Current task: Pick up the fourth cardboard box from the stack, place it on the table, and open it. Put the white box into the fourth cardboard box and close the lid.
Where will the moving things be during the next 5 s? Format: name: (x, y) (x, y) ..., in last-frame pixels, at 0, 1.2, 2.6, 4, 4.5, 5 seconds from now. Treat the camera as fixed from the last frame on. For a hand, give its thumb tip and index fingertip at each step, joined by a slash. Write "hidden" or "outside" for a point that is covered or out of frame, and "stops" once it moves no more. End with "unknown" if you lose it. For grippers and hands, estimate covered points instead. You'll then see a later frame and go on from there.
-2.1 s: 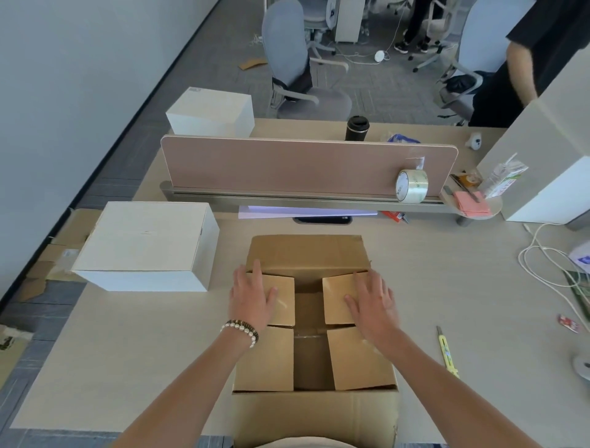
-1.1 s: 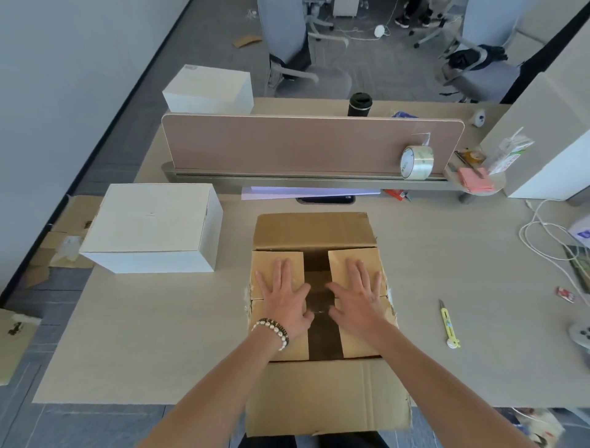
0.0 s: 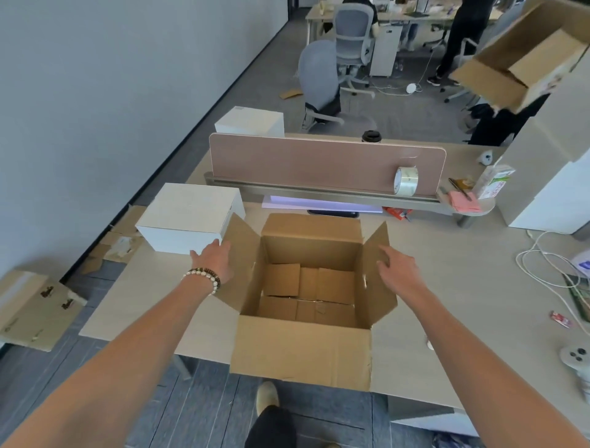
white box: (191, 217) (191, 217) (191, 217) (193, 214) (195, 212) (178, 210)
left hand: (223, 265)/(228, 247) (258, 284)/(251, 248) (213, 263)/(196, 246) (156, 239)/(150, 214) (156, 232)/(162, 217) (143, 233)/(146, 219)
right hand: (382, 259)/(380, 244) (360, 294)/(371, 257) (287, 266)/(300, 245) (204, 240)/(224, 219) (203, 239)/(229, 217) (187, 233)/(207, 217)

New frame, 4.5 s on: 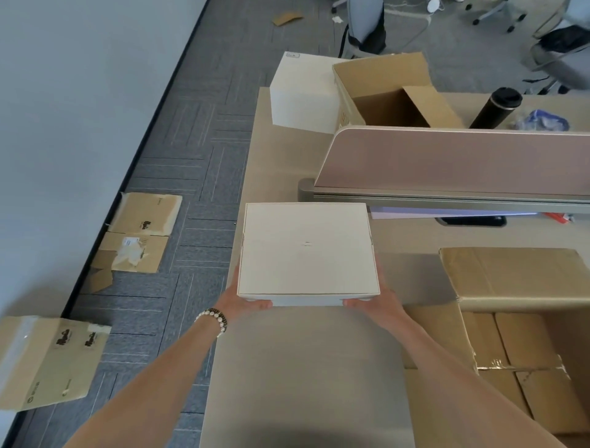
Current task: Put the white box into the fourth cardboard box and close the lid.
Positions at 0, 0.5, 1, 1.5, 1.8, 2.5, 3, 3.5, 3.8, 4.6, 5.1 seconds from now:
brown cardboard box: (521, 360) (521, 360) (521, 360) (521, 360) (521, 360) (521, 360) (521, 360) (521, 360) (521, 360) (521, 360) (517, 376)
white box: (308, 253) (284, 257) (268, 290) (434, 341) outside outside outside outside outside outside outside
left hand: (276, 309)/(253, 263) (253, 312)/(238, 276) (233, 362)/(217, 310) (351, 411)/(310, 337) outside/(467, 386) outside outside/(534, 400) outside/(536, 393) outside/(513, 377) (518, 421)/(480, 367) (426, 370)/(413, 365)
right hand: (345, 304)/(366, 259) (324, 302)/(339, 266) (318, 329)/(335, 278) (493, 400)/(527, 307) outside outside outside outside outside outside outside

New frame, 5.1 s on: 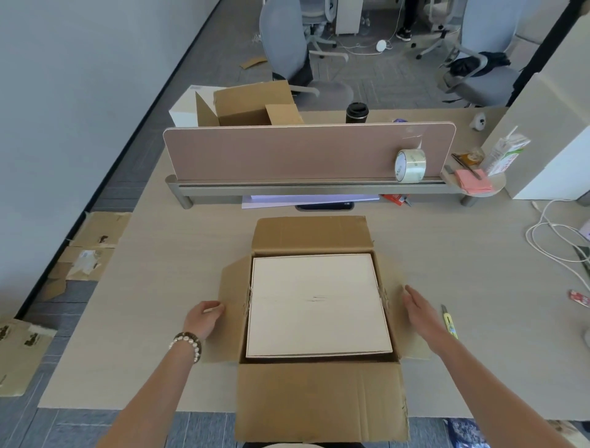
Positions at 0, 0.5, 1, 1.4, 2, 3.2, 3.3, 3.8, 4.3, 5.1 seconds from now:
brown cardboard box: (318, 319) (317, 314) (322, 323) (319, 321) (317, 312) (317, 318) (318, 320) (319, 318) (318, 306) (317, 299)
left hand: (223, 307)/(220, 306) (208, 308)/(202, 301) (223, 286)/(213, 283) (248, 287)/(264, 280) (276, 302)/(277, 280) (235, 394)/(246, 347) (233, 394)/(240, 347) (259, 343)/(224, 308) (269, 322)/(242, 284) (282, 293)/(254, 271)
right hand: (406, 293)/(406, 286) (423, 301)/(423, 294) (425, 277)/(424, 286) (387, 280)/(374, 277) (356, 299)/(360, 276) (404, 374)/(386, 342) (404, 378)/(389, 345) (385, 343)/(393, 316) (373, 313)/(391, 292) (363, 292)/(379, 279)

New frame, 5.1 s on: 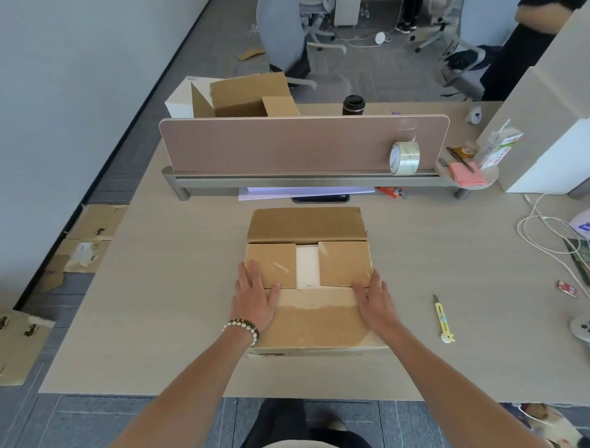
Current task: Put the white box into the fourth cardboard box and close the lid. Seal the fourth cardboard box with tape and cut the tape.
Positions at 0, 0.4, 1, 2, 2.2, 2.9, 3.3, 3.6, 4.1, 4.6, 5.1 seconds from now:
left hand: (276, 282)/(249, 261) (265, 264)/(240, 246) (262, 215)/(251, 214) (262, 243)/(250, 248) (263, 266)/(252, 260) (269, 272)/(259, 251) (272, 263)/(262, 242) (273, 248)/(262, 227) (275, 251)/(260, 229) (312, 213)/(303, 213) (381, 168)/(371, 175)
right hand: (356, 281)/(372, 269) (356, 258)/(375, 249) (349, 215)/(363, 215) (361, 244)/(363, 244) (361, 265)/(365, 253) (353, 272)/(365, 252) (351, 264)/(365, 243) (350, 250)/(365, 231) (353, 249)/(363, 234) (386, 212)/(384, 211) (421, 176)/(421, 179)

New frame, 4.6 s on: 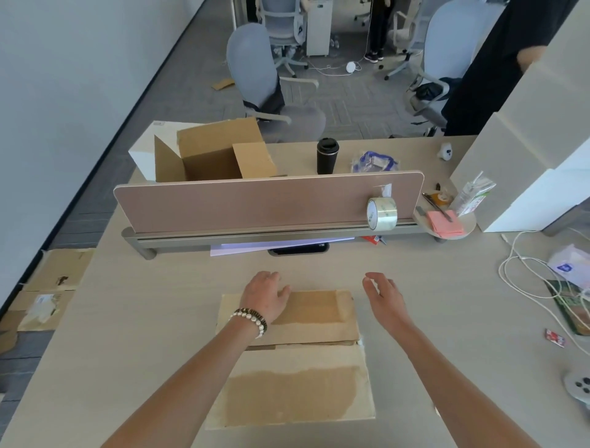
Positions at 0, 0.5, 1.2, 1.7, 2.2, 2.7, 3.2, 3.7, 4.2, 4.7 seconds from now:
roll of clear tape: (382, 213) (382, 213) (384, 214) (389, 214) (395, 213) (404, 223) (386, 263) (298, 307) (250, 339) (240, 345)
left hand: (288, 285)/(278, 282) (359, 230)/(349, 236) (383, 195)/(372, 200) (388, 190)/(384, 196) (391, 189)/(392, 190) (401, 191)/(401, 196) (376, 226)/(370, 225) (268, 270)/(266, 275) (213, 326)/(206, 330) (200, 337)/(192, 352)
right hand: (367, 281)/(365, 276) (400, 238)/(401, 237) (391, 212)/(392, 221) (400, 208)/(404, 222) (409, 202)/(413, 216) (418, 213)/(423, 226) (399, 250)/(410, 268) (303, 290)/(307, 306) (245, 321)/(256, 334) (227, 336)/(237, 346)

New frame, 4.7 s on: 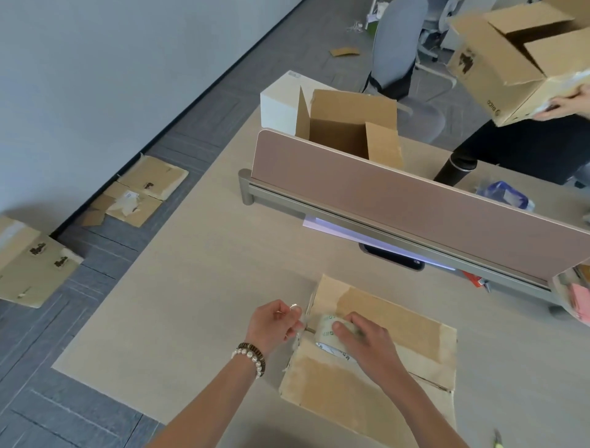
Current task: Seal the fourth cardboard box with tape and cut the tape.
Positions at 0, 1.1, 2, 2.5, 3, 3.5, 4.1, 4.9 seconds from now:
roll of clear tape: (336, 336) (343, 341) (343, 341) (341, 341) (346, 343) (381, 361) (420, 378) (430, 384)
left hand: (298, 309)/(289, 320) (288, 315)/(285, 325) (305, 325)/(293, 337) (314, 354)/(311, 296) (340, 371)/(313, 296) (340, 369)/(324, 300) (343, 371)/(328, 303) (378, 380)/(356, 308)
right hand: (335, 324)/(340, 338) (332, 326)/(354, 347) (329, 325)/(348, 345) (335, 323)/(358, 344) (346, 332)/(351, 349) (375, 346)/(394, 369) (412, 357)/(436, 391) (416, 357)/(437, 384)

